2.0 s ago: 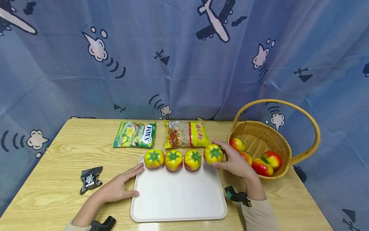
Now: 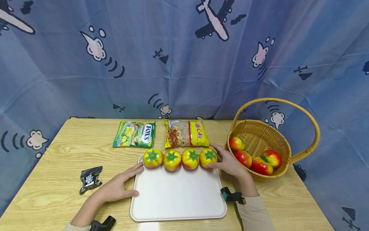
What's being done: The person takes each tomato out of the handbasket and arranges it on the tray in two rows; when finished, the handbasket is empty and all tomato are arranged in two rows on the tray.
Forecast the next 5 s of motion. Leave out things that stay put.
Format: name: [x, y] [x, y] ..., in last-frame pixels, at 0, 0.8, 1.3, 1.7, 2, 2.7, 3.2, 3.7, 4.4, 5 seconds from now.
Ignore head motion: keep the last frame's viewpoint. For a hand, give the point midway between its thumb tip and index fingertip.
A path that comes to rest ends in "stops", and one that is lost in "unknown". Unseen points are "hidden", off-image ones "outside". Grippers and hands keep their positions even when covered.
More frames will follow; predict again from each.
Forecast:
right hand: [214, 153] [225, 147] [239, 138] [249, 132] [248, 132] [244, 139] [244, 143] [244, 140] [245, 135] [236, 137]

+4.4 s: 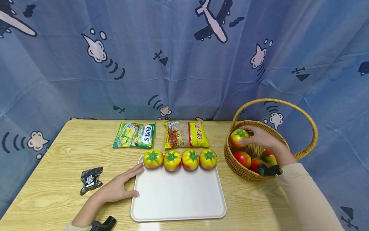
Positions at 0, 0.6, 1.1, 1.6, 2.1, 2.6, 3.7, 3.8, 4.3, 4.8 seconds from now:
yellow-red tomato: [239, 139] [231, 140] [201, 158] [172, 175] [155, 183] [150, 184] stops
right hand: [245, 135] [235, 137] [206, 155] [177, 172] [159, 179] [155, 180] [154, 178] [155, 176] [172, 167] [214, 156]

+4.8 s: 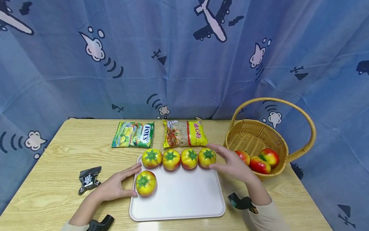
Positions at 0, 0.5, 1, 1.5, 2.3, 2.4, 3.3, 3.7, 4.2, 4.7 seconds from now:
yellow-red tomato: [269, 157] [269, 157] [269, 157] [269, 156] [266, 156] [266, 156] [265, 142] [247, 141] [218, 150] [192, 168]
right hand: [214, 155] [251, 147] [268, 146] [269, 148] [271, 154] [271, 154] [268, 140] [253, 140] [225, 150] [201, 167]

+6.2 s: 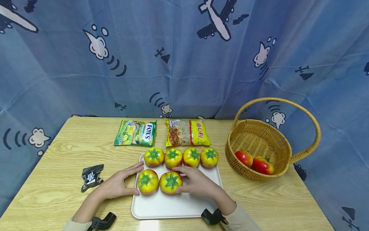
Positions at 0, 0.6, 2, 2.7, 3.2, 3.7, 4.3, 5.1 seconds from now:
yellow-red tomato: [263, 166] [263, 166] [263, 166] [263, 166] [263, 166] [262, 165] [264, 162] [253, 151]
right hand: [180, 179] [181, 179] [255, 153] [269, 156] [267, 159] [266, 162] [267, 160] [254, 149]

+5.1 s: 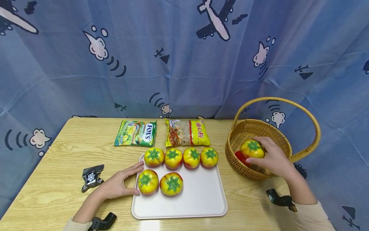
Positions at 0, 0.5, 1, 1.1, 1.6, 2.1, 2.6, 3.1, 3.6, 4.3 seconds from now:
yellow-red tomato: [253, 151] [224, 160] [205, 167] [202, 170] [196, 179] [194, 183] [195, 184] stops
right hand: [254, 148] [227, 159] [208, 166] [205, 168] [198, 178] [196, 181] [197, 182] [203, 177] [237, 151] [254, 151]

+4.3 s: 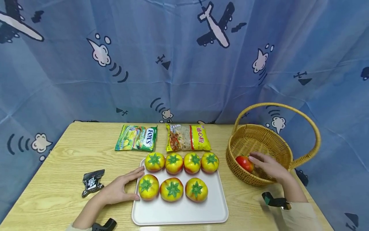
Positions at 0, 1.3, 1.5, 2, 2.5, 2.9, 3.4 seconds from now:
yellow-red tomato: [245, 164] [247, 161] [248, 160] [244, 157] [234, 165] [222, 176] [217, 187]
right hand: [255, 155] [253, 157] [254, 156] [249, 155] [238, 162] [228, 174] [221, 184]

